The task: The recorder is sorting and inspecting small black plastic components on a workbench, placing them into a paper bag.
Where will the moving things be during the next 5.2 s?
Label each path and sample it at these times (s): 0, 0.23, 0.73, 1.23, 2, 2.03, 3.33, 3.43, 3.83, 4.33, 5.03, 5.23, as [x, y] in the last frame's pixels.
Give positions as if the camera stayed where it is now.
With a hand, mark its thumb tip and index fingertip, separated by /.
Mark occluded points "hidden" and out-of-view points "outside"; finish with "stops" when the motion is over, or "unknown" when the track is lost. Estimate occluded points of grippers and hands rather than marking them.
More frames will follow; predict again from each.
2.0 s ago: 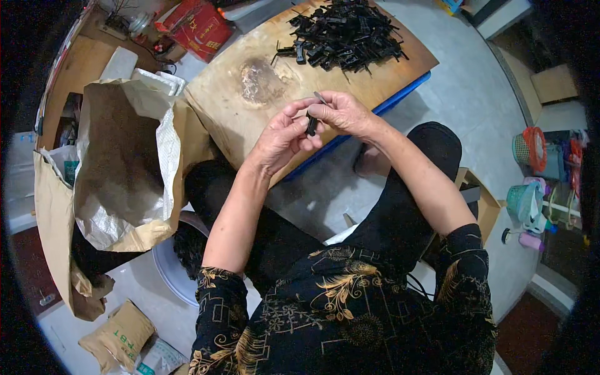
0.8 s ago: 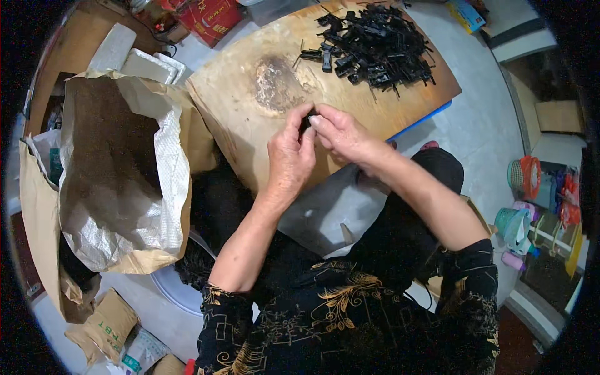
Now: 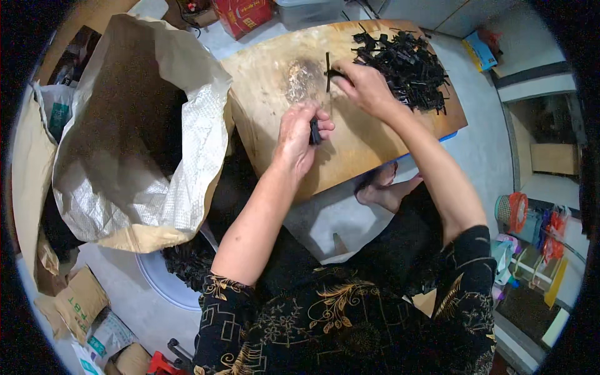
small metal trimming blade: hidden hidden [360, 131] hidden hidden hidden hidden hidden hidden hidden hidden [355, 83]
small black plastic component: [315, 132] [323, 148] [332, 163] [340, 141] [323, 135] [323, 136] hidden hidden hidden hidden [317, 151] [319, 157]
small black plastic component: [333, 73] [343, 121] [354, 137] [353, 130] [331, 106] [332, 107] [349, 123] [348, 121] [338, 116] [314, 102] [322, 139] hidden
small black plastic component: [357, 74] [357, 74] [357, 74] [357, 74] [357, 74] [357, 74] [357, 74] [357, 74] [357, 74] [357, 74] [339, 72] [345, 89]
left hand: [309, 98]/[317, 106] [335, 111]/[342, 124] [358, 139]/[359, 140] [360, 140]/[353, 123] [337, 110]/[332, 96] [334, 109]/[330, 95] [348, 132]/[347, 115] [347, 130]/[345, 113] [336, 126]/[335, 110] [319, 112]/[317, 95] [325, 102]/[327, 107] [329, 114]/[317, 87]
right hand: [341, 82]/[341, 73] [353, 125]/[348, 111] [364, 145]/[361, 132] [361, 134]/[361, 144] [356, 113]/[350, 115] [358, 113]/[351, 116] [352, 127]/[339, 124] [352, 125]/[338, 120] [343, 121]/[330, 120] [350, 101]/[343, 87] [343, 75]/[347, 70] [347, 91]/[353, 97]

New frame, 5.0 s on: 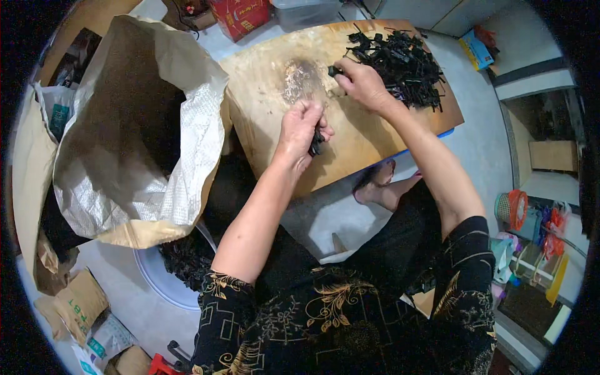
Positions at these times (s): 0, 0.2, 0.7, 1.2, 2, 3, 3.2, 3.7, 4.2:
small metal trimming blade: hidden [349, 82] [363, 116] hidden hidden [359, 119] [354, 118] [330, 121] [305, 126]
small black plastic component: [313, 149] [315, 155] [319, 169] [326, 164] hidden [322, 173] [320, 172] [306, 173] hidden
small black plastic component: [334, 71] [339, 88] [349, 125] [349, 120] [336, 106] [344, 130] [341, 129] [322, 127] [295, 122]
left hand: [320, 100]/[322, 105] [323, 112]/[312, 86] [355, 142]/[348, 113] [353, 130]/[350, 111] [340, 118]/[336, 98] [352, 141]/[351, 119] [347, 139]/[345, 119] [330, 136]/[325, 124] [307, 130]/[298, 116]
right hand: [338, 74]/[341, 69] [341, 89]/[348, 95] [352, 125]/[353, 128] [357, 125]/[345, 119] [342, 108]/[331, 107] [346, 126]/[342, 131] [344, 123]/[340, 132] [332, 131]/[332, 142] [316, 120]/[314, 125]

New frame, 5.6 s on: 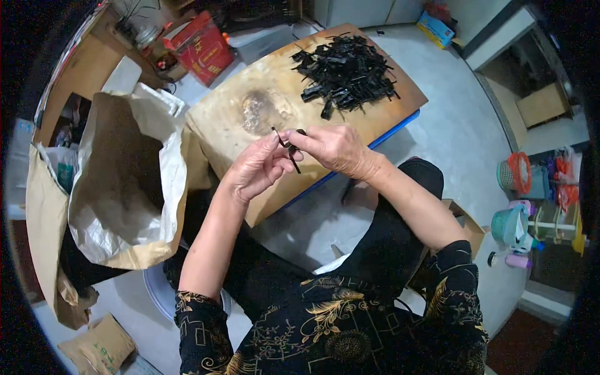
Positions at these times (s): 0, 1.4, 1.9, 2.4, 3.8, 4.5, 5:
small metal trimming blade: hidden hidden [310, 119] [312, 115] hidden hidden [303, 91]
small black plastic component: [293, 144] [284, 127] [276, 121] [295, 134] [274, 138] [286, 156] hidden
small black plastic component: [327, 110] [327, 110] [327, 110] [327, 110] [327, 110] [310, 103] [297, 99]
left hand: [273, 134]/[292, 138] [283, 128]/[282, 113] [281, 121]/[277, 106] [294, 131]/[299, 116] [280, 134]/[274, 125] [279, 127]/[281, 126] [286, 129]/[274, 106]
right hand: [311, 146]/[288, 133] [285, 117]/[277, 113] [301, 124]/[300, 122] [303, 124]/[303, 126] [282, 133]/[278, 134] [327, 113]/[327, 111] [299, 105]/[308, 103]

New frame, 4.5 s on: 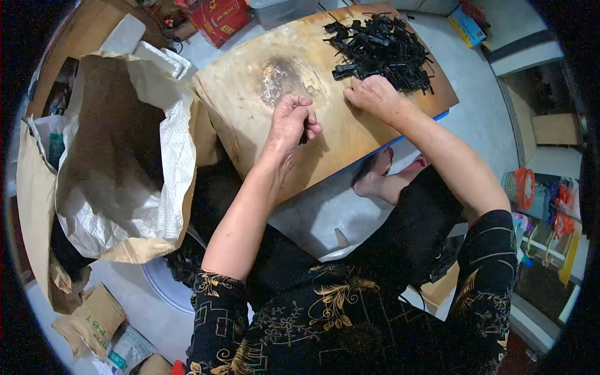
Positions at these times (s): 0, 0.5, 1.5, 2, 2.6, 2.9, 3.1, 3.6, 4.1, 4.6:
small metal trimming blade: hidden [340, 69] hidden hidden hidden hidden [351, 93] [350, 101] hidden hidden
small black plastic component: [304, 133] hidden hidden hidden hidden [303, 133] [299, 133] [312, 149] hidden hidden
small black plastic component: [346, 82] [332, 76] [334, 112] [327, 114] [312, 107] [310, 96] [311, 100] [336, 122] [320, 105] [315, 101]
left hand: [307, 104]/[310, 104] [316, 108]/[305, 81] [346, 123]/[336, 103] [340, 124]/[325, 108] [324, 116]/[311, 101] [319, 101]/[308, 85] [310, 98]/[306, 84] [332, 118]/[342, 103] [325, 116]/[322, 94] [318, 111]/[316, 91]
right hand: [357, 95]/[358, 93] [333, 83]/[343, 83] [343, 103]/[345, 122] [338, 116]/[341, 124] [323, 106]/[321, 105] [337, 97]/[331, 98] [338, 103]/[335, 102] [338, 110]/[328, 110] [327, 98]/[321, 104] [323, 104]/[310, 100]

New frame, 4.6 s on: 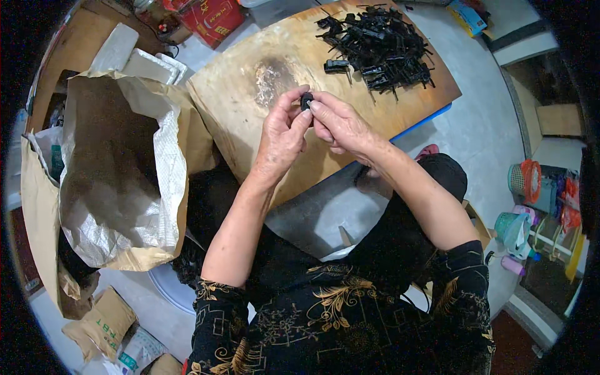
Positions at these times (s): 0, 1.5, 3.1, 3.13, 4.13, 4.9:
pile of black plastic components: [380, 49] [380, 49] [380, 49] [379, 44] [341, 85] [345, 83]
left hand: [311, 111]/[308, 91] [180, 260]/[172, 253] [345, 68]/[330, 44] [353, 48]/[338, 25] [345, 53]/[342, 40] [374, 23]/[363, 3]
right hand: [315, 104]/[302, 100] outside [421, 80]/[435, 68] [417, 77]/[434, 63] [373, 77]/[375, 54] [366, 115]/[378, 103]

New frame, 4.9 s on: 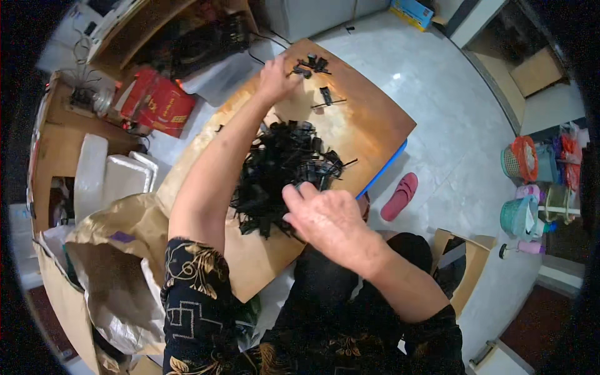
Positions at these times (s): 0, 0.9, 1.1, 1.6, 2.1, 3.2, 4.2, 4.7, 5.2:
small metal trimming blade: hidden hidden hidden [259, 237] [254, 275] [250, 263] hidden hidden [261, 290]
small black plastic component: hidden [267, 99] [243, 132] [238, 243] [243, 291] [249, 278] [243, 278] [246, 303] [259, 302]
left hand: [301, 79]/[285, 59] [277, 107]/[272, 97] [244, 136]/[248, 127] [228, 241]/[230, 235] [236, 289]/[234, 269] [262, 284]/[244, 260] [252, 279]/[240, 272] [240, 317]/[239, 282] [265, 312]/[255, 285]
right hand: [295, 215]/[303, 201] [295, 206]/[304, 189] [291, 203]/[299, 185] [252, 249]/[252, 241] [248, 285]/[252, 284] [245, 276]/[252, 275] [249, 275]/[254, 275] [254, 294]/[241, 286] [259, 303]/[259, 300]

